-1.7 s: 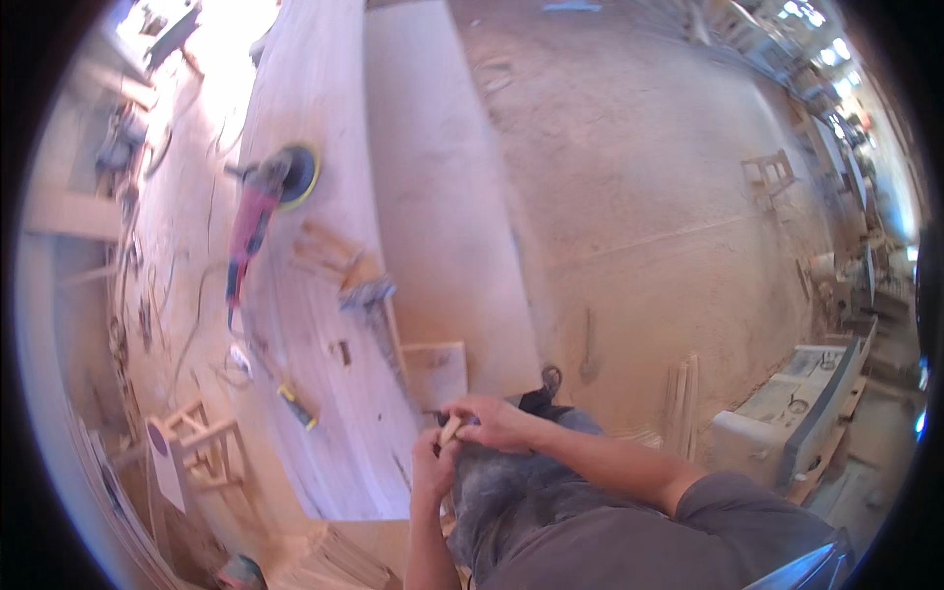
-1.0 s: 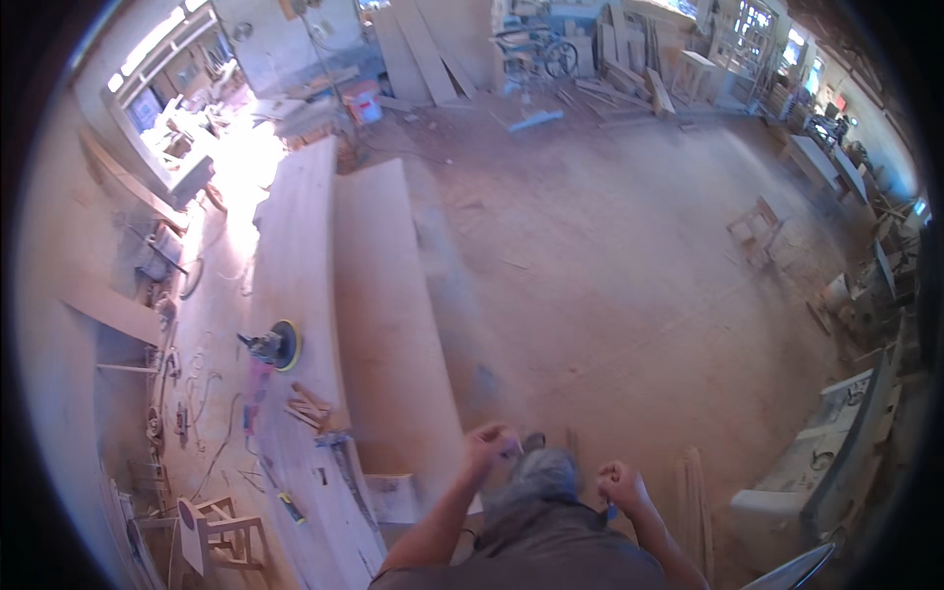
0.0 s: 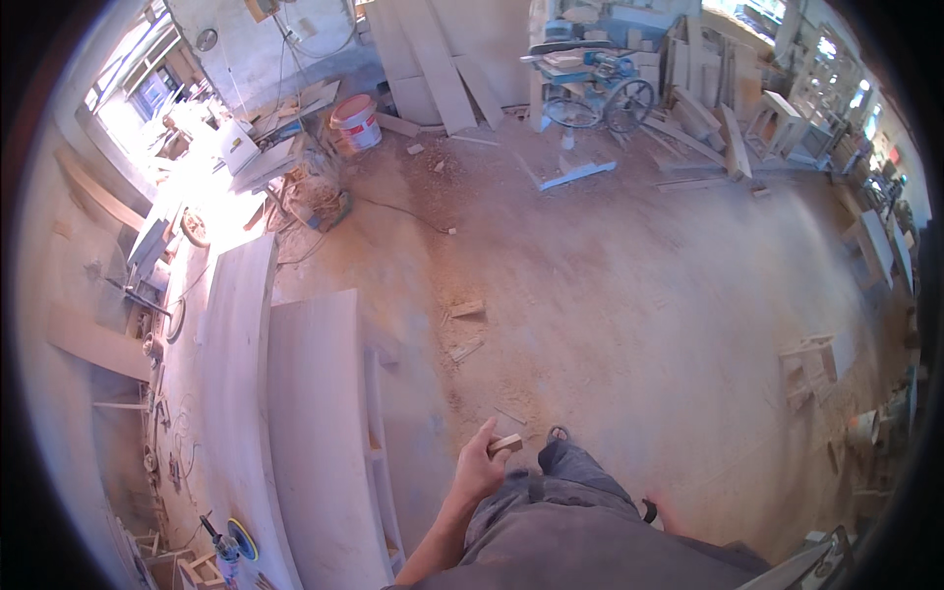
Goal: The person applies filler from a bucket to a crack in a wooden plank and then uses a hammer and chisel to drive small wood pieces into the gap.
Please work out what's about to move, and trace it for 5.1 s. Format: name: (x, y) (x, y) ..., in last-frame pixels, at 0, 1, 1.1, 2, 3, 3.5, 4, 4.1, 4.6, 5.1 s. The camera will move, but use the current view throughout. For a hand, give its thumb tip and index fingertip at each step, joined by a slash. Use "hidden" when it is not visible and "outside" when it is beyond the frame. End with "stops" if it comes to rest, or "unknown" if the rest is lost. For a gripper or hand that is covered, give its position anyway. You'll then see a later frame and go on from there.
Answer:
small wooden block: (504, 444) (450, 135) (440, 117) (421, 89) (377, 85) (369, 105) (361, 125) (360, 129) (360, 121) (362, 119)
left hand: (506, 451)/(494, 419) (413, 138)/(406, 139) (384, 130)/(377, 134) (358, 112)/(364, 119) (363, 124)/(367, 127) (358, 129)/(361, 133) (357, 127)/(360, 130) (357, 125)/(361, 128) (362, 121)/(366, 124) (364, 120)/(370, 121)
right hand: (642, 491)/(646, 483) (454, 135)/(452, 133) (444, 116)/(443, 116) (421, 88)/(423, 88) (378, 83)/(379, 84) (359, 123)/(359, 125) (360, 133)/(361, 135) (359, 127)/(360, 129) (359, 121)/(361, 121) (362, 117)/(364, 119)

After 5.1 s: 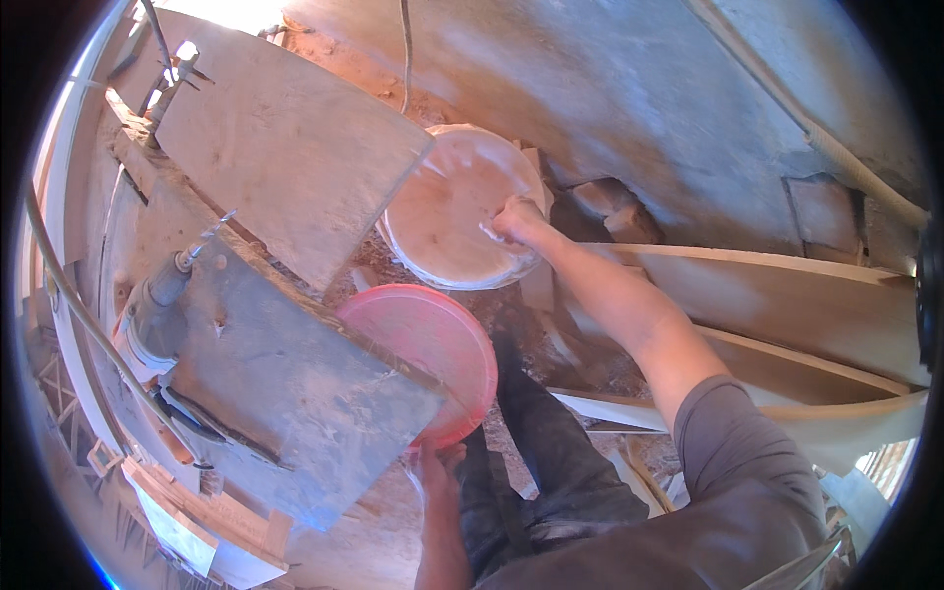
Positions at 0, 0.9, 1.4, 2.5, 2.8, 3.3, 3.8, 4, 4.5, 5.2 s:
small wooden block: (491, 230) (522, 222) (582, 195) outside outside outside outside outside outside (208, 588)
red bucket lid: (425, 358) (422, 335) (463, 201) outside hidden hidden hidden hidden hidden hidden
left hand: (428, 437)/(440, 437) (429, 422)/(433, 419) (456, 290)/(462, 294) (408, 509)/(404, 500) (499, 552)/(501, 545) (525, 564)/(527, 558) outside outside outside outside
right hand: (498, 226)/(499, 230) (525, 223)/(521, 227) (608, 199)/(574, 189) outside/(354, 579) outside outside outside outside outside (208, 588)/(205, 584)

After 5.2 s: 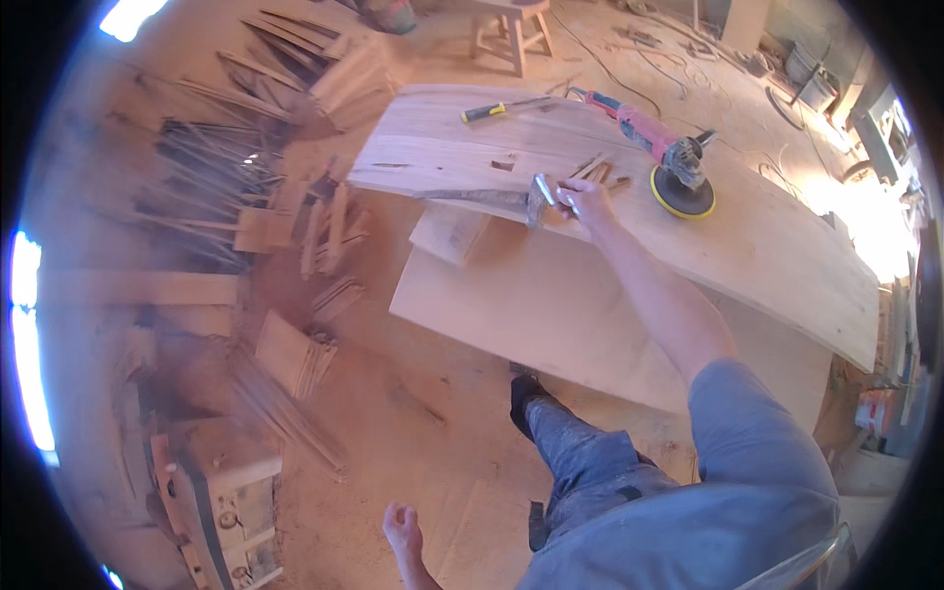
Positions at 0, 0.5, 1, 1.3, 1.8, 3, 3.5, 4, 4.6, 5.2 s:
small wooden block: (547, 189) (505, 180) (499, 180) (504, 177) stops
wooden-handled hammer: (494, 199) (494, 199) (494, 199) (494, 199) (494, 199) (494, 199) (494, 199) (494, 199) (524, 235) (547, 172)
left hand: (404, 514)/(396, 507) (333, 368)/(332, 369) (434, 161)/(423, 149) (443, 164)/(436, 152) (440, 165)/(433, 153) (413, 166)/(419, 151) (385, 161)/(378, 153) (384, 161)/(379, 154) (393, 160)/(385, 147) (458, 147)/(452, 135)
right hand: (556, 191)/(552, 184) (509, 187)/(508, 181) (512, 192)/(510, 182) (518, 195)/(513, 183) (517, 195)/(513, 182) (469, 165)/(479, 163) (448, 161)/(459, 152) (443, 178)/(452, 158) (478, 230)/(485, 240) (504, 194)/(515, 201)

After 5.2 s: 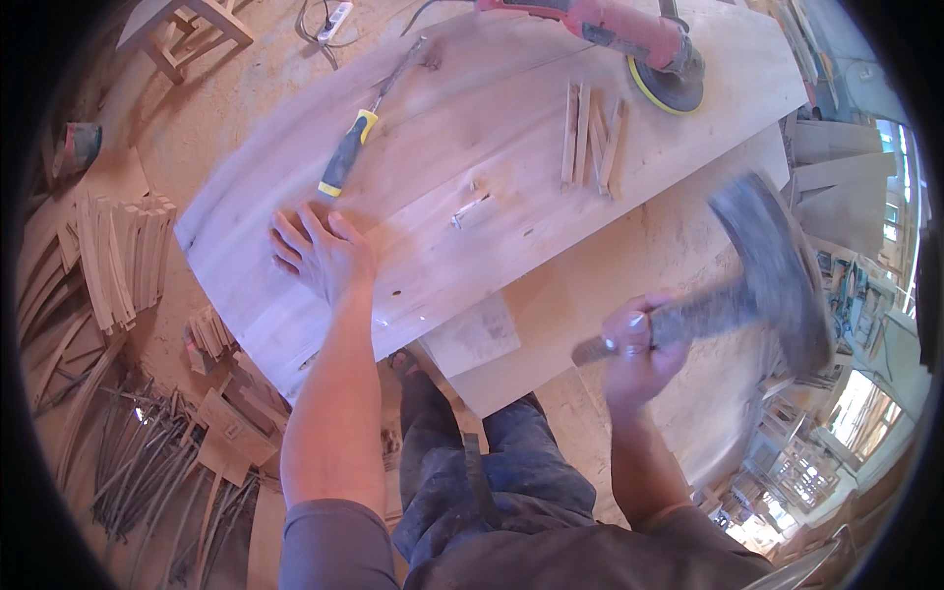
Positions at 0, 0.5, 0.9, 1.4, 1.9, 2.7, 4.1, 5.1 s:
wooden-handled hammer: (737, 299) (625, 190) (507, 244) (516, 238) (489, 252) (513, 273) (602, 339) (684, 306)
chisel with yellow and black handle: (363, 127) (363, 127) (363, 127) (363, 127) (363, 127) (363, 127) (613, 148) (597, 193)
left hand: (333, 217)/(299, 208) (339, 214)/(305, 205) (341, 215)/(306, 204) (337, 212)/(301, 202) (328, 223)/(295, 210) (327, 226)/(292, 214) (585, 185)/(584, 150) (629, 204)/(638, 184)
right hand: (625, 309)/(632, 297) (581, 274)/(592, 264) (529, 294)/(542, 283) (540, 288)/(552, 278) (531, 308)/(537, 294) (561, 306)/(560, 295) (561, 375)/(567, 369) (643, 338)/(647, 340)

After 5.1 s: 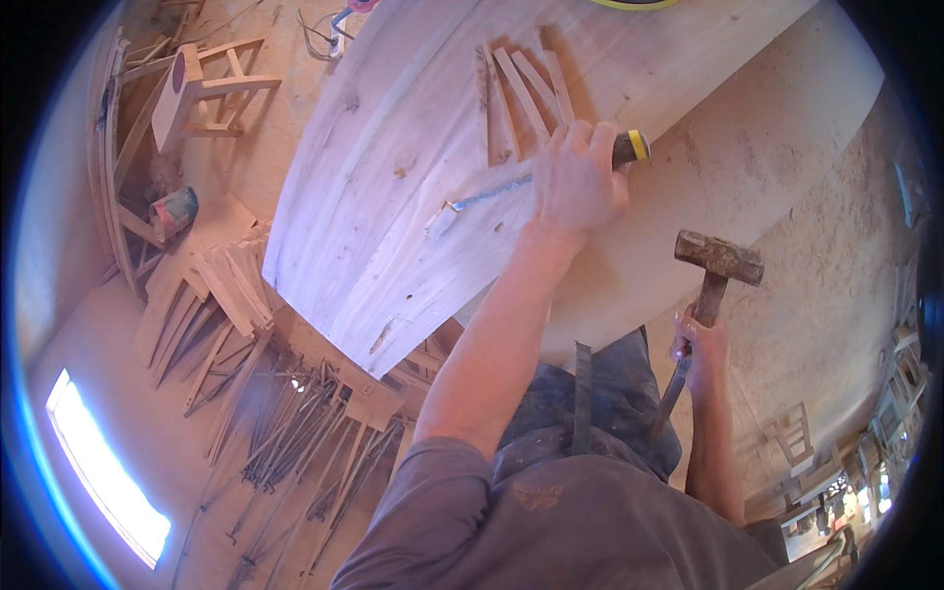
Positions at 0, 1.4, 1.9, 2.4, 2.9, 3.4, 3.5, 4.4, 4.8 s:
wooden-handled hammer: (712, 288) (676, 238) (755, 213) (797, 176) (770, 176) (667, 170) (656, 169) (742, 205) (793, 180)
chisel with yellow and black handle: (538, 176) (530, 222) (549, 181) (554, 179) (557, 173) (531, 177) (520, 189) (565, 184) (549, 161)
left hand: (612, 162)/(614, 135) (601, 213)/(594, 206) (616, 162)/(616, 150) (619, 156)/(616, 151) (613, 144)/(614, 141) (598, 143)/(593, 138) (592, 153)/(586, 148) (633, 183)/(633, 172) (606, 133)/(602, 127)
right hand: (680, 316)/(688, 317) (656, 284)/(672, 267) (723, 253)/(737, 248) (758, 208)/(769, 205) (718, 209)/(732, 204) (679, 221)/(699, 203) (663, 232)/(680, 210) (703, 262)/(720, 250) (737, 218)/(748, 217)

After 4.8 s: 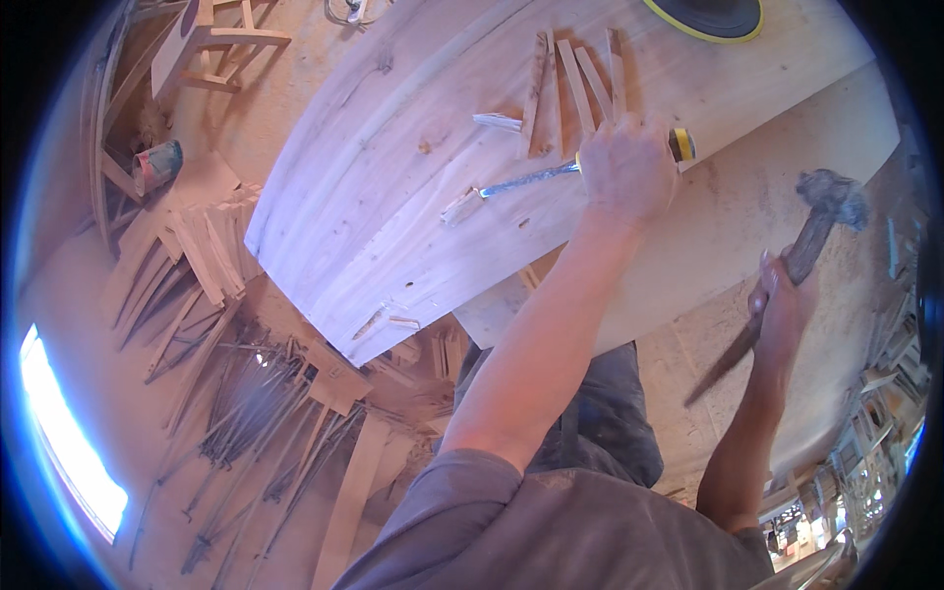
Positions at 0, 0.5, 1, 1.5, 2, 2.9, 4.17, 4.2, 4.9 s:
wooden-handled hammer: (816, 232) (779, 184) (769, 257) (750, 290) (637, 243) (471, 270) (442, 255) stops
chisel with yellow and black handle: (578, 164) (567, 202) (571, 199) (573, 193) (516, 206) (389, 351) (385, 421) (388, 424) (405, 397)
left hand: (654, 150)/(652, 143) (648, 196)/(645, 192) (653, 208)/(651, 196) (656, 203)/(655, 191) (612, 202)/(609, 185) (427, 339)/(427, 317) (432, 458)/(436, 454) (432, 460)/(436, 458) (380, 427)/(398, 438)
right hand: (759, 255)/(769, 256) (729, 233)/(745, 232) (723, 300)/(740, 294) (714, 289)/(732, 288) (662, 281)/(676, 257) (491, 325)/(501, 306) (438, 394)/(424, 405) (444, 391)/(429, 400) (398, 380)/(395, 375)

